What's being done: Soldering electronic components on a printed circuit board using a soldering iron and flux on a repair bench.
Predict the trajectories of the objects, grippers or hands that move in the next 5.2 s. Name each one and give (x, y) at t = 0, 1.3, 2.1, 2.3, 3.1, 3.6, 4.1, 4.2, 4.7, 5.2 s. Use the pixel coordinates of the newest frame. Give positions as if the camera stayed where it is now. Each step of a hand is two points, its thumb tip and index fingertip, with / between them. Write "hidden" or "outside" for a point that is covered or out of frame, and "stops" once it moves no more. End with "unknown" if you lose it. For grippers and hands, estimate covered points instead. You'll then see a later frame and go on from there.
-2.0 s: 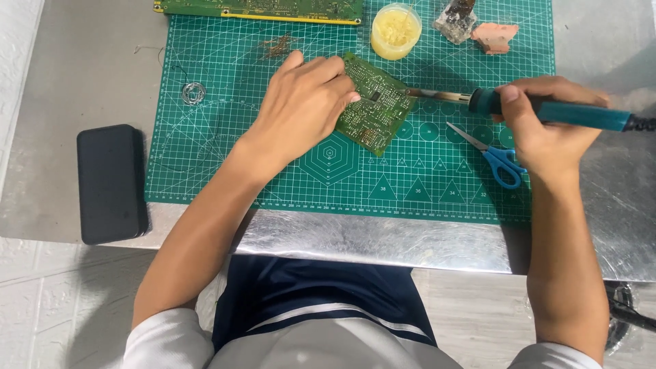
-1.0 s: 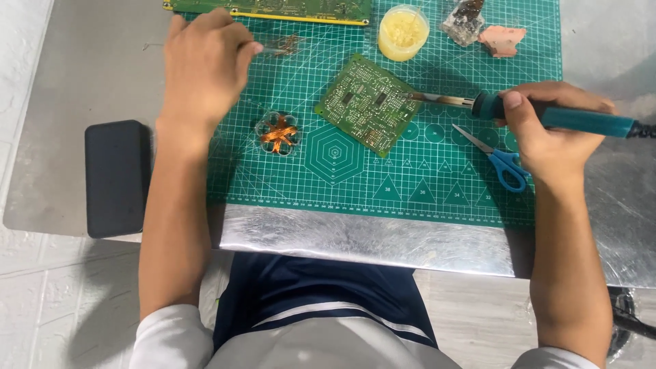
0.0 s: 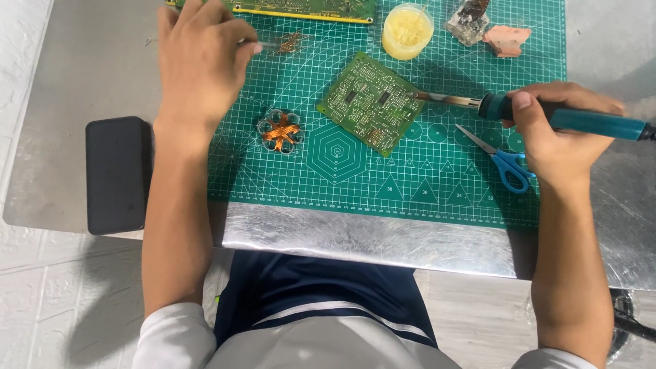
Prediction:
teal soldering iron: (527, 113) (455, 129) (441, 133) (440, 134) (440, 138) (436, 142) (445, 138) (448, 136) stops
metal tweezers: (260, 45) (306, 101) (309, 102) (308, 102) (309, 101) (310, 101) (283, 67) (266, 49) (261, 46) (260, 38)
left hand: (262, 39)/(250, 43) (304, 97)/(301, 96) (306, 97)/(301, 96) (306, 96)/(301, 97) (306, 95)/(304, 96) (306, 95)/(302, 96) (282, 60)/(272, 70) (263, 40)/(252, 58) (257, 40)/(246, 47) (253, 31)/(238, 51)
right hand: (519, 91)/(517, 100) (429, 145)/(439, 115) (432, 132)/(430, 119) (431, 135)/(429, 121) (430, 141)/(429, 125) (427, 144)/(425, 130) (436, 138)/(436, 123) (439, 136)/(439, 122) (446, 133)/(444, 119) (448, 131)/(445, 118)

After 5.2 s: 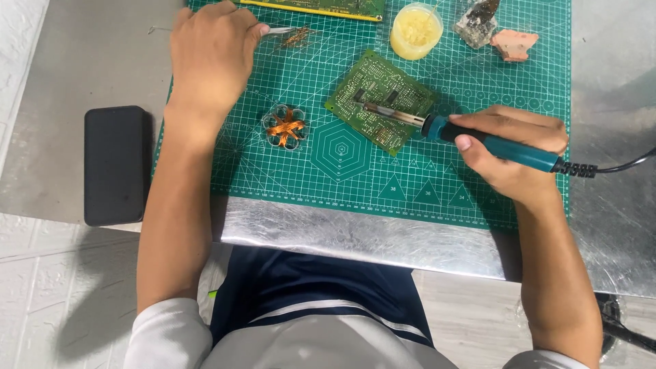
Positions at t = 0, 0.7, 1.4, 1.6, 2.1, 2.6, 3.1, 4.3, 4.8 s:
metal tweezers: (269, 31) (263, 32) (262, 19) (282, 32) (321, 104) (327, 106) stops
left hand: (262, 23)/(246, 43) (257, 24)/(237, 47) (258, 11)/(248, 24) (277, 25)/(268, 47) (318, 100)/(313, 103) (321, 102)/(315, 103) (325, 103)/(307, 116) (327, 103)/(321, 109) (324, 108)/(322, 105)

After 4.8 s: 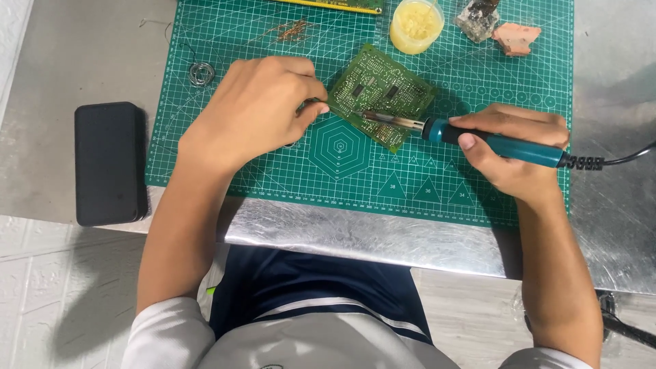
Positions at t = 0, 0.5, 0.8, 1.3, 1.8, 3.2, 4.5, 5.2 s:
teal soldering iron: (465, 137) (472, 140) (482, 137) (455, 90) (392, 23) (378, 31) (373, 31) (369, 35)
metal tweezers: (329, 107) (329, 106) (334, 108) (256, 37) (266, 32) stops
left hand: (322, 105)/(320, 102) (322, 105)/(319, 107) (326, 108)/(320, 106) (253, 40)/(250, 45) (264, 35)/(256, 36) (257, 26)/(252, 36) (260, 27)/(252, 33) (261, 27)/(250, 40)
right hand: (461, 133)/(456, 124) (470, 132)/(461, 124) (481, 128)/(470, 121) (450, 85)/(447, 72) (388, 3)/(382, 25) (374, 15)/(367, 19) (367, 17)/(363, 20) (362, 22)/(357, 28)

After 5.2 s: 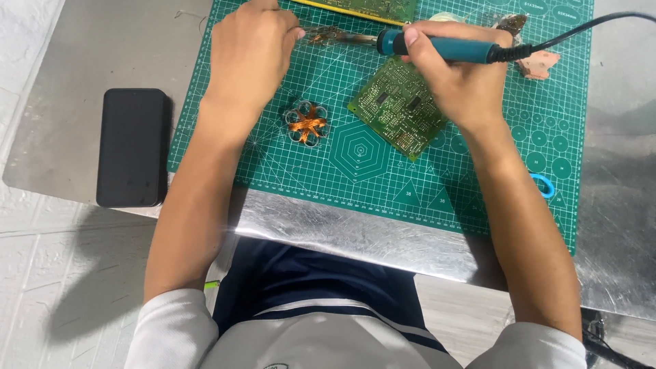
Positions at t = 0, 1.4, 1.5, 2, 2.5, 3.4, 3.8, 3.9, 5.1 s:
teal soldering iron: (411, 44) (589, 89) (594, 104) (565, 105) (554, 105) (551, 105) stops
metal tweezers: (305, 33) (360, 43) (382, 73) (393, 103) (393, 107) (397, 107) (397, 108) (397, 108) (391, 117)
left hand: (298, 28)/(286, 39) (353, 44)/(355, 40) (375, 78)/(378, 73) (388, 98)/(383, 99) (388, 102)/(385, 105) (394, 100)/(387, 103) (393, 100)/(384, 107) (393, 102)/(384, 107) (389, 111)/(388, 114)
right hand: (407, 32)/(399, 37) (614, 66)/(583, 71) (619, 84)/(590, 91) (582, 80)/(569, 94) (567, 81)/(549, 98) (562, 82)/(547, 98) (563, 82)/(548, 98) (564, 82)/(549, 97) (563, 81)/(543, 97)

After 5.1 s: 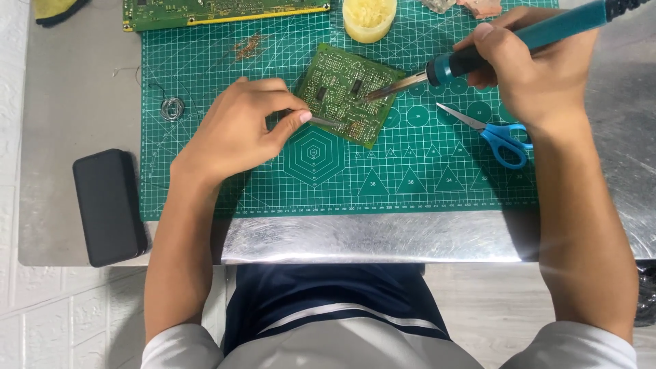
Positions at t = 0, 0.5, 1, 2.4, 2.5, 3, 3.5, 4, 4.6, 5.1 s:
teal soldering iron: (479, 54) (476, 52) (476, 100) (539, 68) (531, 79) (481, 101) (465, 104) (468, 101) (490, 91) (491, 77)
metal tweezers: (312, 119) hidden hidden (315, 143) (316, 139) (309, 135) (316, 135) (227, 79) (221, 65) (289, 108)
left hand: (306, 115)/(310, 116) outside unknown
right hand: (482, 25)/(472, 47) (478, 22)/(465, 45) (467, 69)/(456, 90) (554, 30)/(546, 44) (541, 42)/(536, 53) (473, 78)/(470, 84) (459, 89)/(457, 86) (455, 86)/(456, 82) (479, 69)/(476, 72) (489, 63)/(471, 61)

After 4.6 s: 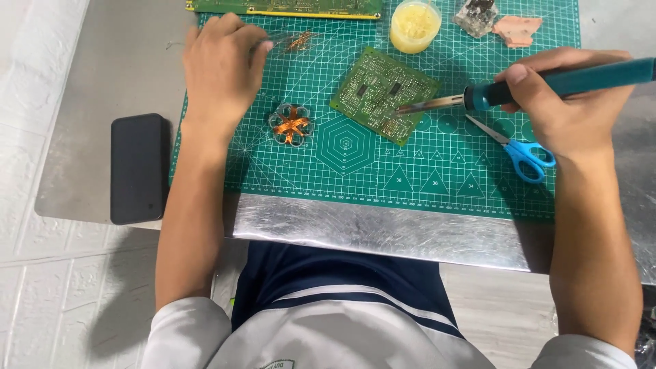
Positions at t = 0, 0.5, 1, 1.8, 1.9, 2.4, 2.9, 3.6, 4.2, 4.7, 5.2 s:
teal soldering iron: (517, 89) (520, 75) (512, 83) (490, 93) (489, 94) (490, 98) (510, 93) (508, 83) (519, 80) (520, 79) (536, 77)
metal tweezers: (273, 42) (335, 82) (354, 109) (356, 111) (356, 112) (359, 113) (359, 112) (358, 109) (276, 46) (270, 43) (318, 47)
left hand: (267, 42)/(263, 42) (334, 82)/(336, 75) (352, 108)/(353, 107) (355, 110)/(352, 108) (355, 111)/(353, 108) (356, 109)/(345, 110) (355, 107)/(347, 108) (354, 104)/(346, 107) (275, 40)/(264, 52) (270, 42)/(264, 45) (313, 51)/(314, 51)
right hand: (510, 67)/(506, 72) (521, 60)/(503, 61) (499, 61)/(502, 68) (472, 80)/(476, 82) (471, 82)/(476, 82) (472, 89)/(475, 87) (491, 81)/(492, 83) (491, 67)/(494, 71) (501, 61)/(501, 68) (503, 59)/(506, 65) (519, 56)/(526, 61)

